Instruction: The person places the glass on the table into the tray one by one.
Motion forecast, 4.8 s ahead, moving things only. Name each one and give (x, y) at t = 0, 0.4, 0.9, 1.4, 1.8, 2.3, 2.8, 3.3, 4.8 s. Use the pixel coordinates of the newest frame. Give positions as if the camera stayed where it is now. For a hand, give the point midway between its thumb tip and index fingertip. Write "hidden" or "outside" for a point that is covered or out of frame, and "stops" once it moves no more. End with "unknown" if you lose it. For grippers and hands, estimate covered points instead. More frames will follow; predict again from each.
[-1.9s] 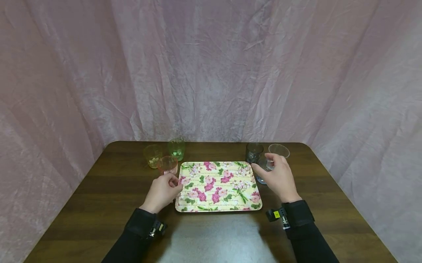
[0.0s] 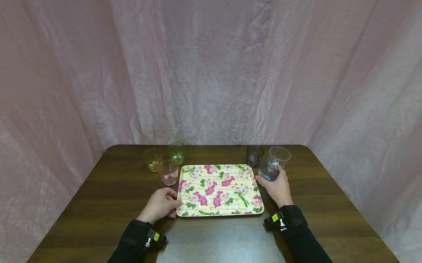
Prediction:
blue-tinted glass: (266, 174) (267, 173) (267, 173) (267, 172) (267, 171) (266, 170) (264, 167) (261, 166) (250, 161)
right hand: (265, 171) (265, 171) (265, 171) (264, 171) (264, 170) (263, 168) (261, 166) (257, 165) (246, 160)

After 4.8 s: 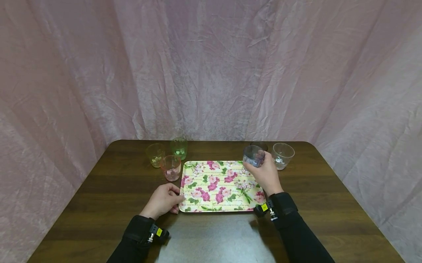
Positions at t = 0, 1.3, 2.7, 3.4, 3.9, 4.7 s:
blue-tinted glass: (253, 158) (241, 155) (224, 152) (217, 152) (213, 153) (205, 154)
right hand: (249, 156) (237, 153) (222, 150) (214, 150) (210, 151) (202, 154)

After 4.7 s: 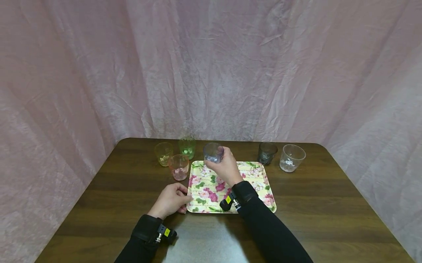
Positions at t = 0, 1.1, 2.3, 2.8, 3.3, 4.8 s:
blue-tinted glass: (213, 155) (204, 160) (203, 162) stops
right hand: (211, 154) (202, 160) (200, 163) (202, 161) (207, 160) (229, 158)

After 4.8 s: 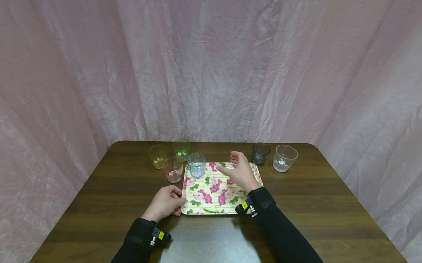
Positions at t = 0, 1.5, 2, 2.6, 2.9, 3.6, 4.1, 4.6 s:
right hand: (223, 159) (249, 162) (257, 163) (271, 167) (277, 168) (289, 164) (287, 159) (284, 157)

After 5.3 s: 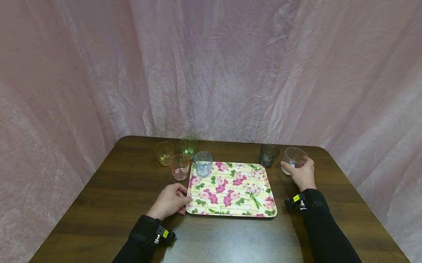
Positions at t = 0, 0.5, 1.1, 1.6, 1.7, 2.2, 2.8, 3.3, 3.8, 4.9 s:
wide clear glass: (294, 161) (294, 161) (295, 160) (296, 159) (297, 158) (296, 154) (292, 149) (286, 146) (278, 145) (263, 149)
right hand: (292, 158) (291, 158) (292, 157) (294, 155) (294, 154) (295, 151) (292, 146) (286, 143) (277, 141) (260, 146)

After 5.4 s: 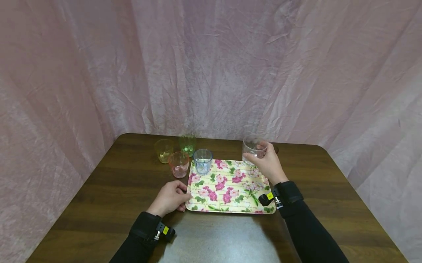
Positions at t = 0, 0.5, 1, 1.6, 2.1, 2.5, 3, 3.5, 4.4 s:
wide clear glass: (254, 150) (246, 151) (239, 153) (233, 157) (230, 159) stops
right hand: (251, 147) (244, 149) (236, 151) (231, 155) (228, 158) (227, 159) (226, 160) (226, 160) (230, 156)

